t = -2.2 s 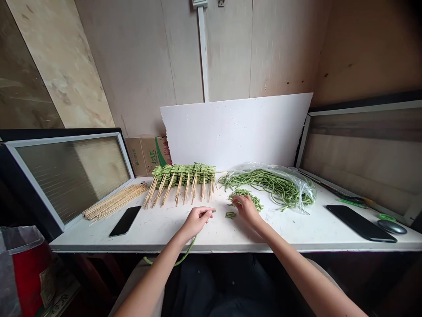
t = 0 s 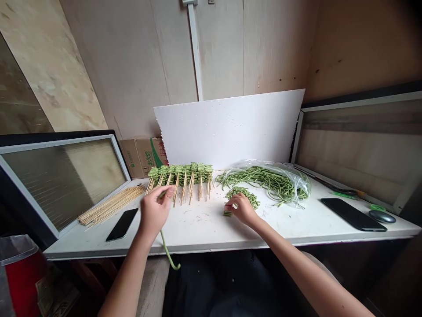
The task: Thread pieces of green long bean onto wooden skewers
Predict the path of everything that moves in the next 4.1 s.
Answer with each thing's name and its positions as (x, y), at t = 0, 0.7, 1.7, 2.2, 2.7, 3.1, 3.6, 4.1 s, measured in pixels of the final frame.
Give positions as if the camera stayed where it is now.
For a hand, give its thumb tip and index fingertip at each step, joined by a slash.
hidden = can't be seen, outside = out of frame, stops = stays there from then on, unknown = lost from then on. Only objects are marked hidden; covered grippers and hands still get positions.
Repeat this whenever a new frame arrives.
green long bean: (164, 242) (179, 270) (202, 209) (173, 225) (174, 225) (170, 225) (170, 224) (176, 227)
left hand: (175, 189)/(175, 188) (203, 211)/(210, 204) (195, 205)/(199, 206) (211, 216)/(213, 222) (213, 217)/(212, 224) (208, 210)/(209, 214) (210, 216)/(211, 214) (213, 217)/(213, 207)
right hand: (224, 206)/(225, 208) (224, 200)/(223, 204) (214, 211)/(215, 208) (214, 216)/(213, 218) (212, 215)/(214, 218) (221, 211)/(222, 210) (223, 215)/(224, 212) (214, 210)/(214, 212)

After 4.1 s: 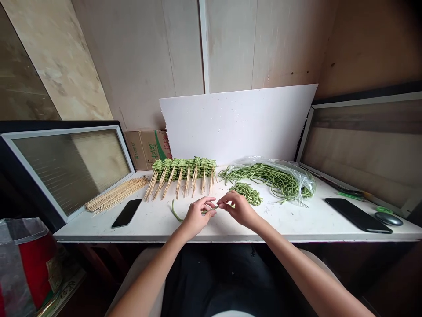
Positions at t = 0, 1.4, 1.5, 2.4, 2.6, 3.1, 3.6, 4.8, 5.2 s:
green long bean: (179, 218) (185, 211) (185, 211) (184, 213) (183, 216) (184, 212) (184, 220) (180, 241) (180, 242)
left hand: (216, 211)/(215, 201) (213, 204)/(216, 210) (213, 204)/(217, 208) (216, 208)/(215, 202) (214, 207)/(215, 209) (216, 209)/(217, 212) (221, 216)/(217, 227) (205, 200)/(206, 204) (206, 201)/(207, 203)
right hand: (217, 204)/(217, 206) (223, 200)/(223, 202) (226, 200)/(226, 203) (217, 211)/(217, 207) (220, 204)/(220, 202) (216, 209)/(217, 209) (221, 217)/(221, 218) (224, 196)/(223, 198) (226, 204)/(227, 206)

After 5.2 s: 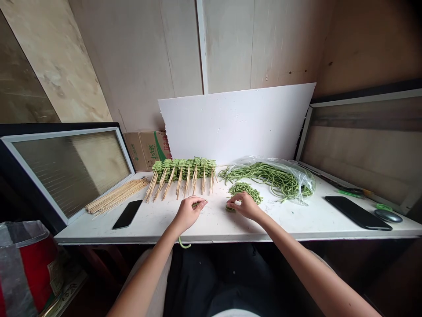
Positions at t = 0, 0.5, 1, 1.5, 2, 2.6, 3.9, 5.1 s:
green long bean: (181, 242) (186, 243) (193, 240) (190, 247) (205, 212) (185, 237) (193, 239) (205, 208)
left hand: (207, 201)/(208, 203) (207, 204)/(211, 202) (215, 208)/(214, 200) (214, 205)/(216, 205) (210, 210)/(215, 218) (211, 203)/(211, 210) (211, 205)/(211, 208) (211, 204)/(213, 203)
right hand: (227, 203)/(228, 205) (226, 194)/(226, 199) (216, 205)/(216, 205) (217, 205)/(214, 205) (218, 206)/(216, 212) (219, 203)/(218, 205) (230, 194)/(229, 203) (215, 204)/(216, 202)

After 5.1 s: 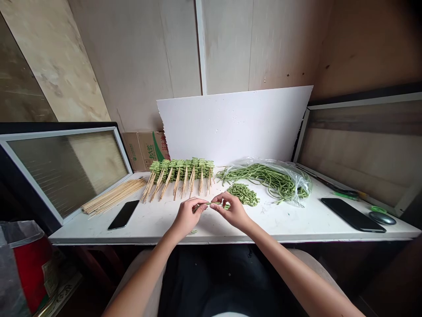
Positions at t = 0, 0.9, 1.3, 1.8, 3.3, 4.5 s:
green long bean: (201, 209) (192, 208) (194, 210) (197, 210) (195, 212) (205, 210)
left hand: (207, 205)/(209, 204) (202, 204)/(203, 207) (205, 206)/(206, 208) (205, 207)/(210, 203) (205, 209)/(208, 213) (212, 213)/(210, 204)
right hand: (211, 205)/(213, 203) (226, 193)/(226, 198) (227, 201)/(228, 205) (223, 197)/(223, 203) (219, 201)/(218, 202) (212, 207)/(210, 206)

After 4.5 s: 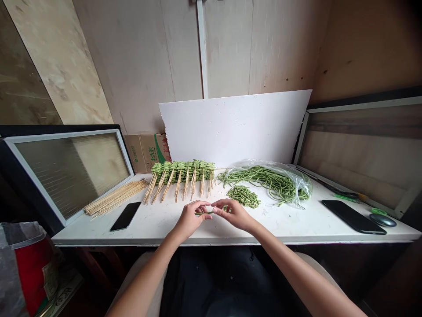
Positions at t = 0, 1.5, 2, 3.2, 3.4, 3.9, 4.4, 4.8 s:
green long bean: (207, 211) (211, 219) (200, 213) (206, 205) (208, 202) (210, 208) (213, 211) (213, 204)
left hand: (214, 214)/(211, 205) (209, 218)/(213, 226) (209, 207)/(208, 216) (208, 206)/(202, 190) (205, 200)/(203, 196) (210, 204)/(211, 217) (213, 208)/(213, 199) (213, 208)/(213, 206)
right hand: (214, 208)/(212, 207) (215, 218)/(217, 221) (229, 199)/(230, 200) (214, 206)/(214, 206) (215, 203)/(214, 204) (216, 205)/(217, 199) (216, 202)/(215, 203) (217, 203)/(213, 207)

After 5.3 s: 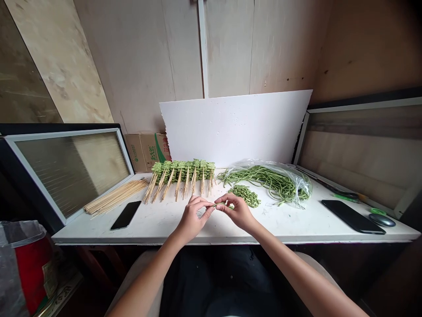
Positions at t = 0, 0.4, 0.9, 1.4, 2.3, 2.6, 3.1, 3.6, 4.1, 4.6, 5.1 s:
green long bean: (213, 206) (214, 205) (213, 208) (212, 215) (204, 210) (205, 210) (206, 211) (211, 210) (212, 214) (212, 215) (215, 221)
left hand: (213, 208)/(215, 207) (214, 211)/(214, 206) (214, 209)/(214, 209) (212, 213)/(216, 220) (206, 202)/(207, 203) (207, 203)/(207, 203) (209, 206)/(207, 205) (212, 207)/(210, 205) (216, 215)/(216, 215) (218, 215)/(219, 223) (218, 217)/(216, 230)
right hand: (215, 205)/(216, 204) (217, 203)/(218, 205) (214, 207)/(216, 207) (213, 212)/(216, 215) (225, 200)/(224, 199) (228, 204)/(228, 206) (227, 215)/(230, 215) (213, 213)/(213, 207) (216, 210)/(216, 214) (222, 209)/(217, 213) (220, 212)/(216, 218)

